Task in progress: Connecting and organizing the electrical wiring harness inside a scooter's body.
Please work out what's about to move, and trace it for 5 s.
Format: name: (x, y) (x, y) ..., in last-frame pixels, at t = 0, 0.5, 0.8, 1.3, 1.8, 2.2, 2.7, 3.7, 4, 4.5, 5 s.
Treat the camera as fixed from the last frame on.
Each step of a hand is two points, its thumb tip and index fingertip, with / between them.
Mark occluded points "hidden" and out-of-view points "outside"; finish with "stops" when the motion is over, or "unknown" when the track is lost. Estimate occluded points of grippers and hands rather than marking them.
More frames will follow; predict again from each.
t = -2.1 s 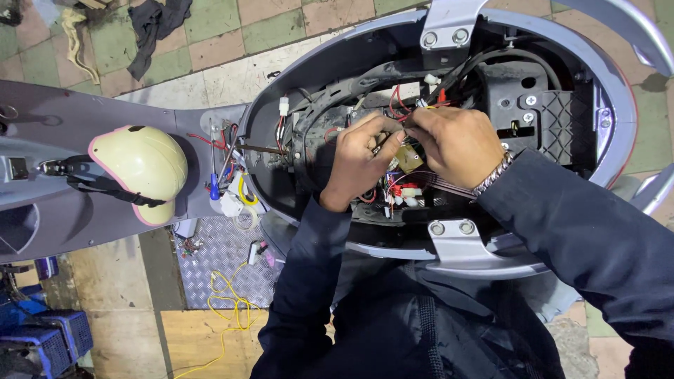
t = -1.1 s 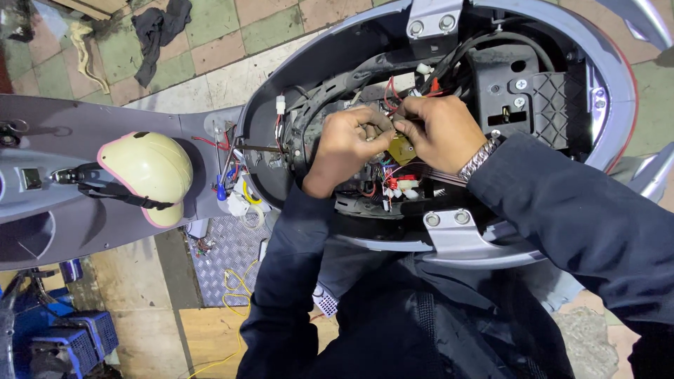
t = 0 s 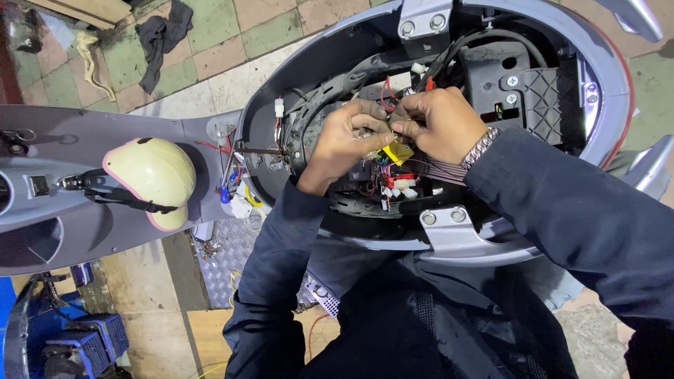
white multi-pin connector with wire harness: (365, 133) (384, 139) (377, 140) (370, 140) (370, 141) (372, 144) (373, 142) hidden hidden hidden (381, 140)
left hand: (393, 137)/(385, 113) (392, 134)/(390, 129) (392, 131)/(387, 126) (394, 138)/(393, 130) (394, 134)/(396, 129) (394, 136)/(396, 131) (400, 142)/(400, 132) (401, 140)/(405, 137) (394, 140)/(398, 139) (394, 135)/(390, 132) (397, 136)/(390, 131)
right hand: (394, 127)/(398, 124) (398, 123)/(398, 120) (399, 121)/(401, 116) (398, 120)/(404, 115) (401, 118)/(410, 116) (402, 116)/(410, 114) (396, 122)/(401, 116) (397, 114)/(404, 110) (393, 125)/(397, 124) (389, 124)/(391, 123) (395, 120)/(396, 120)

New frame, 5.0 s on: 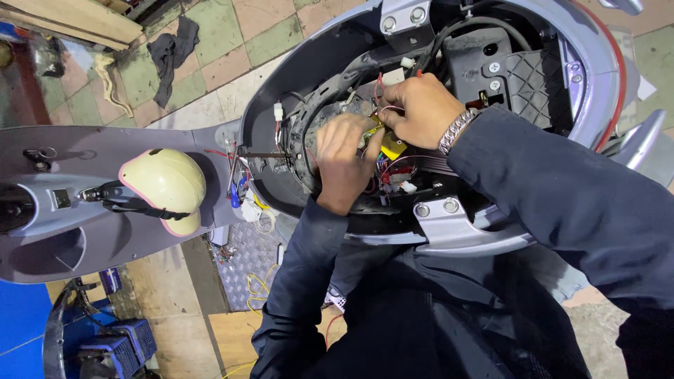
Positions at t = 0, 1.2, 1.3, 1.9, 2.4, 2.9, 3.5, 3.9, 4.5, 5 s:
white multi-pin connector with wire harness: (366, 135) (358, 139) (357, 140) (361, 151) (365, 161) (364, 159) (371, 157) (370, 158) (374, 156) (376, 159)
long pink wire: (402, 158) (402, 158) (402, 158) (462, 167) (408, 184) (422, 190) (434, 193) (429, 194) (429, 192) (422, 189)
left hand: (382, 130)/(374, 125) (372, 136)/(369, 122) (369, 136)/(365, 121) (380, 154)/(386, 138) (374, 150)/(374, 140) (371, 149)/(372, 139) (374, 151)/(379, 145) (371, 152)/(375, 144) (381, 151)/(381, 143) (381, 155)/(382, 144)
right hand: (383, 115)/(384, 115) (392, 124)/(393, 116) (393, 130)/(393, 121) (409, 133)/(415, 132) (412, 132)/(404, 128) (410, 134)/(399, 130) (412, 150)/(419, 149) (421, 138)/(406, 134) (405, 142)/(413, 146) (427, 152)/(405, 129)

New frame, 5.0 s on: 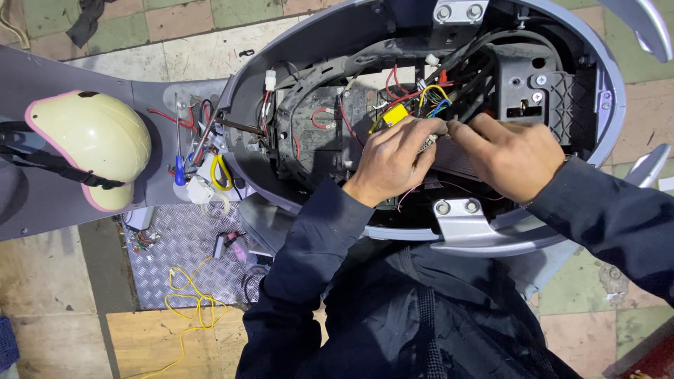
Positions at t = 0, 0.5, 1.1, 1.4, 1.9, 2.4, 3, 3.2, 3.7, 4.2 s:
white multi-pin connector with wire harness: (428, 142) (431, 142) (417, 132) (404, 101) (424, 45) (415, 55) (448, 26) (471, 15) (493, 18) (474, 43)
long pink wire: (453, 183) (459, 187) (459, 127) (457, 97) (465, 73) (463, 80) (481, 65) (517, 110) (538, 127) (526, 144)
left hand: (433, 139)/(442, 127) (433, 139)/(445, 127) (431, 127)/(436, 120) (426, 99)/(422, 84) (445, 66)/(451, 50) (441, 74)/(446, 59) (469, 67)/(478, 39) (492, 62)/(501, 23) (510, 54)/(527, 24) (488, 61)/(495, 46)
right hand: (469, 146)/(452, 119) (468, 136)/(462, 131) (451, 133)/(454, 116) (442, 103)/(444, 96) (450, 73)/(452, 68) (448, 80)/(453, 72) (465, 62)/(473, 57) (485, 51)/(492, 46) (506, 41)/(517, 42) (487, 49)/(500, 52)

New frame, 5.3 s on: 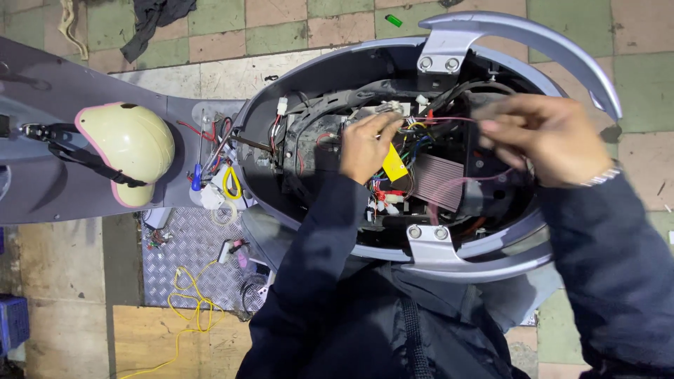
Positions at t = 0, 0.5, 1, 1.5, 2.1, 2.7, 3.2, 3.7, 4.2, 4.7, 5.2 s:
white multi-pin connector with wire harness: (388, 109) (377, 124) (357, 142) (357, 142) (357, 142) (357, 142) (365, 128) (372, 115) (378, 103) (452, 74) (477, 85)
long pink wire: (493, 158) (550, 134) (480, 136) (447, 163) (444, 170) (419, 176) (429, 73) (471, 77) (456, 132) (481, 120) (491, 120)
small white insulating sleeve: hidden hidden hidden hidden (392, 212) (397, 231) (402, 159) (405, 104) (416, 108) hidden hidden
left hand: (400, 124)/(401, 115) (384, 142)/(382, 129) (435, 315)/(421, 304) (368, 194)/(379, 189) (380, 210)/(385, 200) (392, 236)/(391, 227) unknown
right hand: (485, 127)/(486, 115) (568, 173)/(562, 107) (470, 201)/(475, 180) (428, 229)/(421, 218) (425, 233)/(419, 219) (395, 248)/(393, 207) (392, 133)/(392, 124) (410, 95)/(416, 94) (423, 104)/(427, 96) (474, 107)/(483, 102) (477, 115)/(487, 114)

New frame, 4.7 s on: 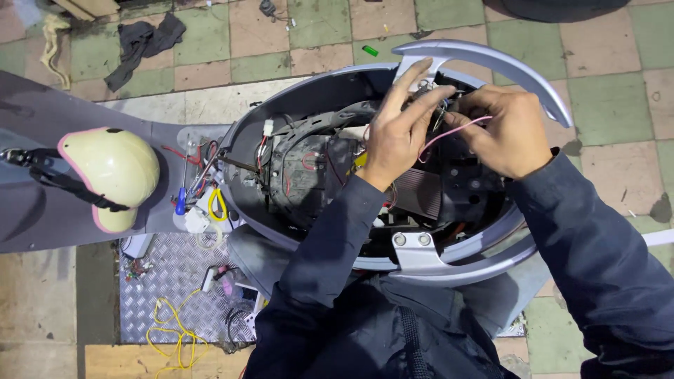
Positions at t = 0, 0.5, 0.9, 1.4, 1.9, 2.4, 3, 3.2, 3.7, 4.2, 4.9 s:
white multi-pin connector with wire harness: (423, 87) (446, 97) (440, 98) (426, 116) (415, 116) (412, 116) (417, 116) (419, 113) (420, 121) (418, 121) (420, 129)
long pink wire: (453, 130) (462, 130) (470, 106) (451, 127) (444, 139) (465, 158) (462, 162) (460, 161) (460, 164) (457, 172) (458, 172)
small white insulating sleeve: hidden hidden hidden hidden hidden (445, 127) (432, 127) (431, 127) (434, 132) hidden hidden
left hand: (431, 103)/(445, 85) (465, 107)/(465, 79) (436, 112)/(439, 80) (430, 131)/(448, 107) (428, 139)/(431, 127) (420, 129)/(424, 124) (423, 130)/(429, 127) (425, 131)/(432, 122) (425, 149)/(431, 110) (432, 154)/(431, 106) (425, 144)/(433, 129)
right hand: (445, 118)/(453, 113) (449, 125)/(457, 124) (447, 118)/(451, 116) (441, 127)/(446, 130) (431, 132)/(441, 131) (441, 135)/(445, 127) (432, 128)/(435, 124) (432, 128)/(435, 124) (432, 130)/(435, 129) (438, 135)/(435, 129) (444, 137)/(441, 130)

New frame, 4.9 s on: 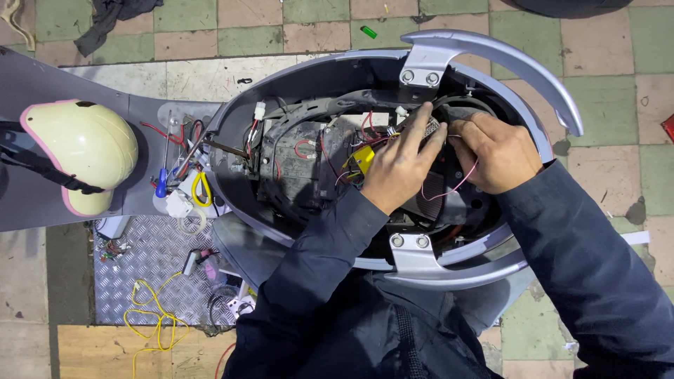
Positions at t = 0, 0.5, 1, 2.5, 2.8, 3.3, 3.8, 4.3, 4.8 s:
long pink wire: (465, 176) (465, 180) (465, 178) (477, 173) (474, 174) (486, 178) (483, 179) (486, 178) (493, 173)
left hand: (433, 144)/(443, 128) (433, 152)/(446, 133) (439, 144)/(443, 128) (435, 139)/(443, 124) (440, 137)/(447, 128) (439, 138)/(441, 123) (435, 138)/(440, 127) (448, 147)/(447, 120) (446, 139)/(446, 122)
right hand: (453, 138)/(452, 129) (450, 138)/(452, 132) (450, 137)/(452, 130) (447, 135)/(450, 132) (440, 132)/(444, 132) (455, 133)/(461, 138) (450, 139)/(454, 129) (456, 133)/(457, 131) (463, 127)/(467, 128)

